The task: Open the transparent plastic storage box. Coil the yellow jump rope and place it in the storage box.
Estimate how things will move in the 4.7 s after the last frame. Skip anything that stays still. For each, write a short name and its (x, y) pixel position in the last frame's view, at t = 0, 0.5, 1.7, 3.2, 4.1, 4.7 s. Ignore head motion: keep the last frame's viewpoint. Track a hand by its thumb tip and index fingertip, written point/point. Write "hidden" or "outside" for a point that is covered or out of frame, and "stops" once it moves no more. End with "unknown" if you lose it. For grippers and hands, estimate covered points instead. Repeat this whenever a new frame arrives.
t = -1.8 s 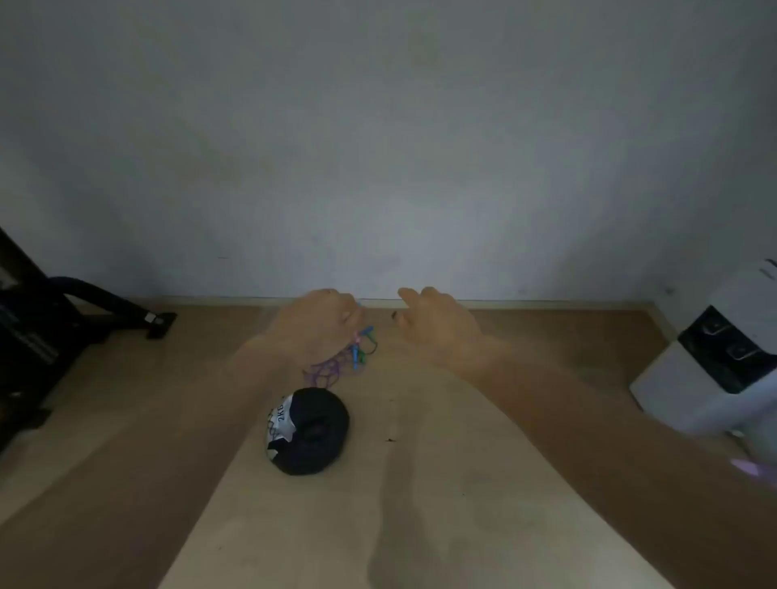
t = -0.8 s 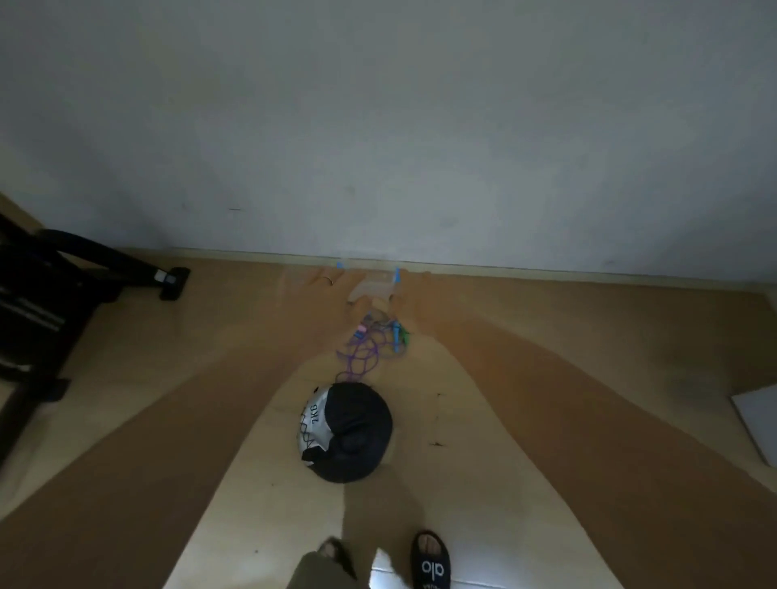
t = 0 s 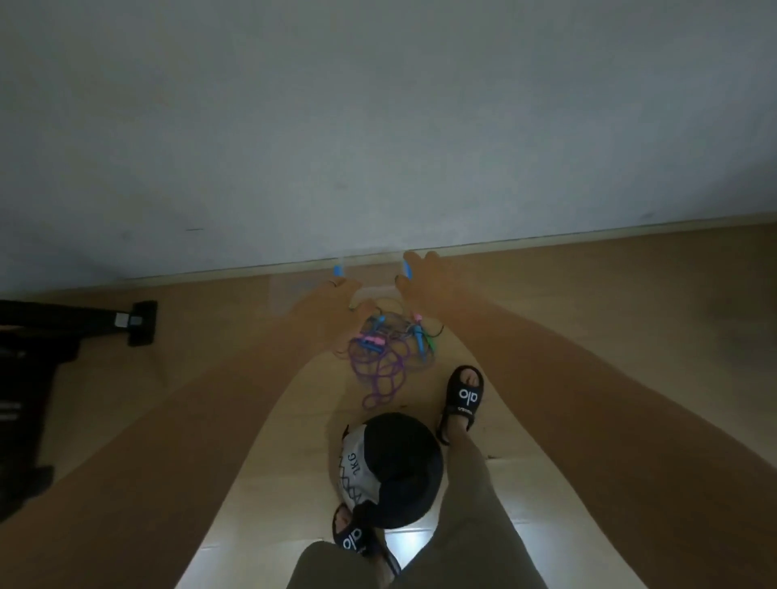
yellow jump rope with blue handles: hidden (389, 308) (389, 308) (368, 301) (371, 303) (367, 296)
left hand: (373, 296)/(365, 283) (402, 241)/(393, 236) (375, 321)/(372, 318) (368, 272)/(365, 282) (374, 284)/(376, 287) (367, 286)/(364, 296)
right hand: (400, 273)/(409, 259) (410, 233)/(411, 223) (391, 323)/(392, 322) (359, 296)/(357, 290) (371, 268)/(367, 271) (364, 273)/(369, 278)

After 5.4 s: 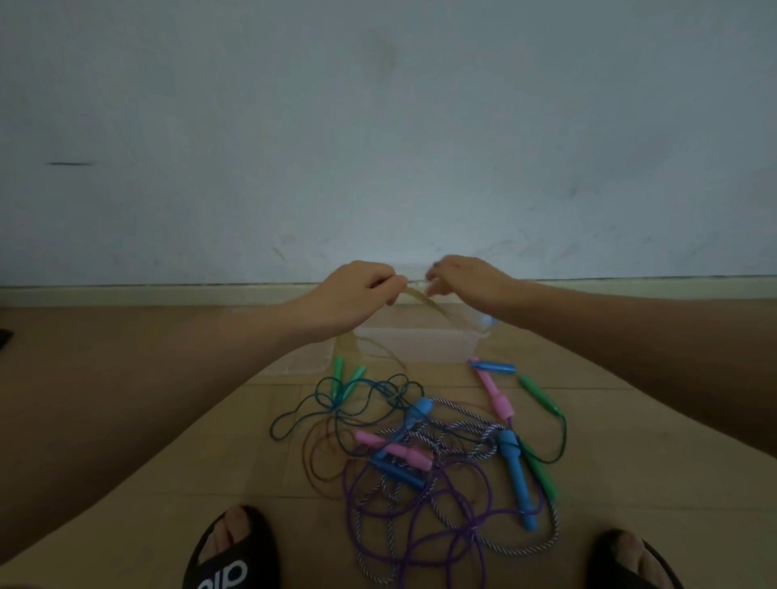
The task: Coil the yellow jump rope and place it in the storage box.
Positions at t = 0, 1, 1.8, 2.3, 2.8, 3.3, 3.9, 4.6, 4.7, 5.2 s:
yellow jump rope with blue handles: (410, 298) (407, 301) (403, 299) (402, 307) (399, 321) (405, 333) (393, 329) (388, 330) (388, 334) (394, 330)
left hand: (405, 275)/(390, 305) (392, 285)/(375, 320) (384, 283)/(366, 316) (397, 296)/(383, 323) (390, 301)/(376, 325) (396, 304)/(384, 328) (381, 312)/(365, 335) (376, 314)/(358, 336) (379, 317)/(361, 339) (399, 316)/(384, 342)
right hand: (435, 265)/(430, 287) (442, 275)/(460, 294) (444, 276)/(450, 303) (402, 285)/(422, 305) (403, 312)/(405, 317) (398, 330)/(389, 328) (466, 355)/(451, 338) (443, 322)/(446, 327) (439, 331)/(436, 334) (372, 305)/(394, 329)

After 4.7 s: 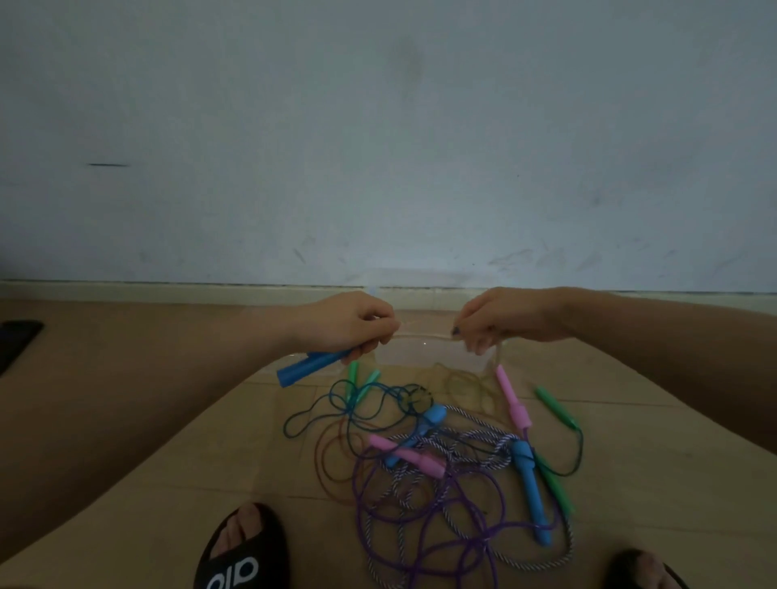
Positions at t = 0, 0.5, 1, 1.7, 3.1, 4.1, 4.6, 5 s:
yellow jump rope with blue handles: (407, 336) (414, 333) (405, 327) (403, 335) (400, 305) (381, 315) (389, 343) (415, 353)
left hand: (400, 319)/(381, 340) (420, 318)/(405, 343) (397, 345)/(382, 340) (413, 345)/(386, 342) (397, 314)/(376, 326) (370, 324)/(357, 338) (414, 367)/(374, 342) (435, 367)/(400, 359)
right hand: (458, 336)/(455, 339) (394, 307)/(415, 331) (419, 316)/(420, 338) (409, 329)/(437, 340) (415, 279)/(417, 310) (405, 327)/(409, 341) (395, 337)/(401, 362) (398, 303)/(412, 312)

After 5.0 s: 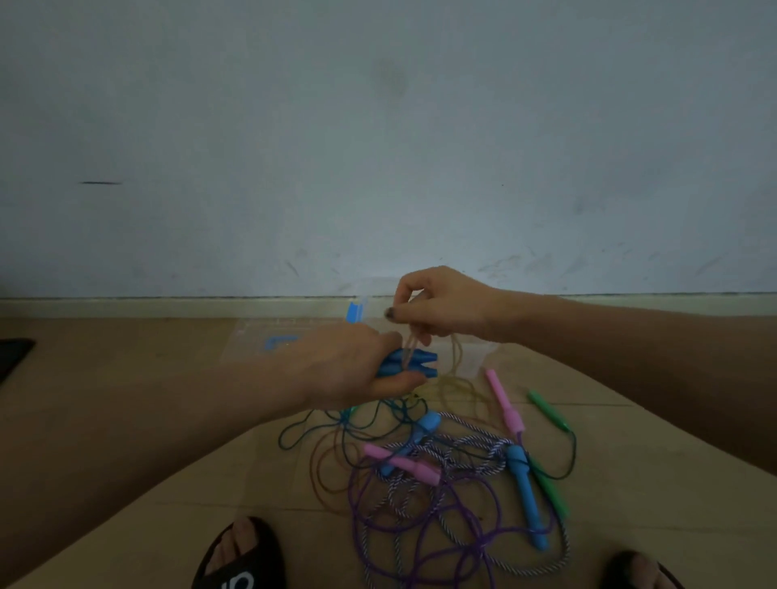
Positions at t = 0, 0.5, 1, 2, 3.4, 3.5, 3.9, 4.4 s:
yellow jump rope with blue handles: (403, 361) (372, 292) (365, 332) (401, 320) (351, 342) (350, 365) (408, 375) (354, 341)
left hand: (423, 374)/(388, 367) (384, 276)/(355, 324) (379, 335)/(354, 341) (424, 343)/(404, 321) (333, 358)/(329, 355) (338, 375)/(334, 374) (398, 391)/(391, 370) (348, 357)/(335, 341)
right hand: (385, 312)/(400, 320) (392, 306)/(388, 346) (378, 309)/(399, 339) (401, 329)/(412, 347) (363, 373)/(402, 400) (345, 377)/(384, 396) (367, 322)/(410, 345) (362, 371)/(397, 408)

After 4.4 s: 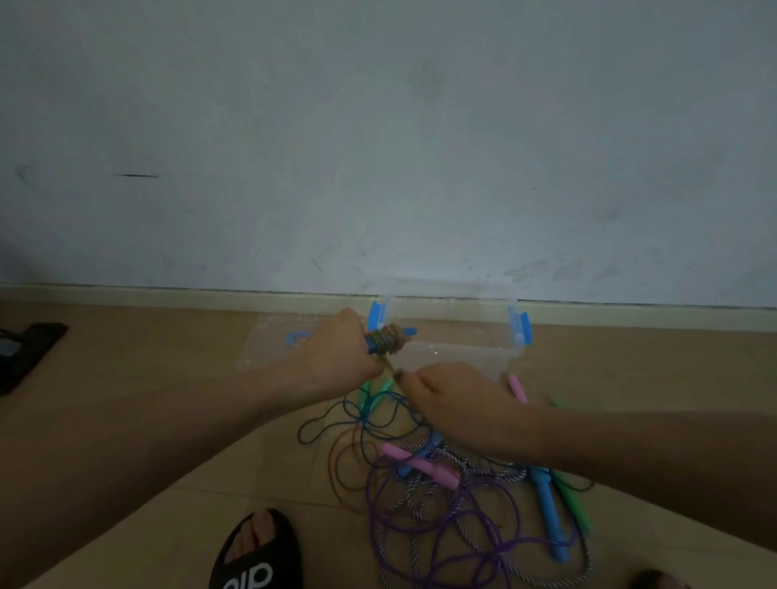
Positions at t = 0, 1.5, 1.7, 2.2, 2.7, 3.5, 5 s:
yellow jump rope with blue handles: (385, 340) (376, 356) (382, 392) (401, 334) (389, 384) (362, 362) (400, 379)
left hand: (377, 355)/(364, 340) (376, 364)/(367, 349) (373, 401)/(379, 384) (423, 351)/(401, 338) (377, 402)/(379, 385) (352, 377)/(348, 368) (425, 348)/(407, 394)
right hand: (394, 371)/(429, 410) (396, 381)/(416, 428) (375, 360)/(411, 395) (416, 355)/(448, 388) (380, 339)/(428, 363) (386, 388)/(430, 416) (410, 324)/(434, 366)

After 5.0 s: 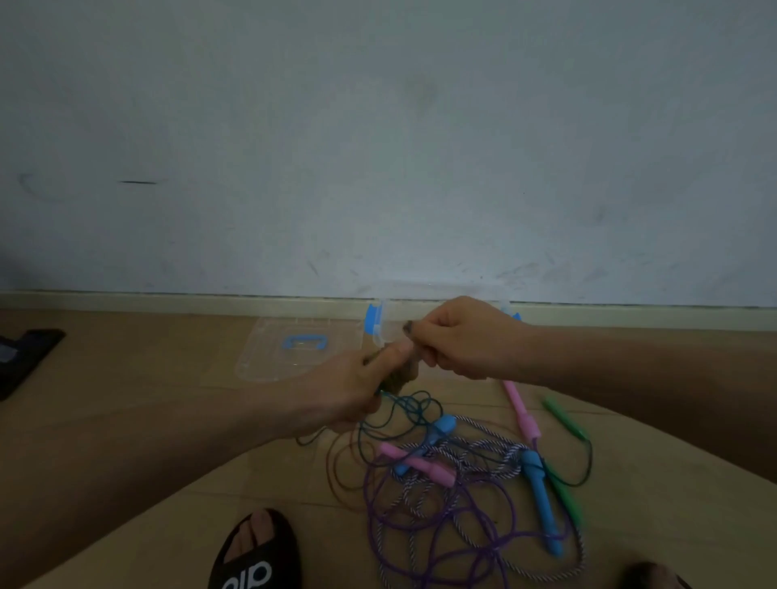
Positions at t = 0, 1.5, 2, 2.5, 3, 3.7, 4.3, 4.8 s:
yellow jump rope with blue handles: (396, 372) (418, 370) (410, 362) (403, 359) (400, 360) (402, 352) stops
left hand: (419, 341)/(402, 387) (440, 366)/(436, 350) (413, 336)/(418, 348) (402, 327)/(405, 343) (402, 327)/(403, 344) (403, 321)/(402, 339) (404, 313)/(405, 331) (406, 315)/(407, 332)
right hand: (404, 319)/(427, 359) (430, 359)/(425, 364) (424, 335)/(419, 345) (426, 331)/(426, 333) (431, 338)/(423, 337) (421, 333)/(423, 331) (421, 323)/(423, 315) (431, 330)/(426, 318)

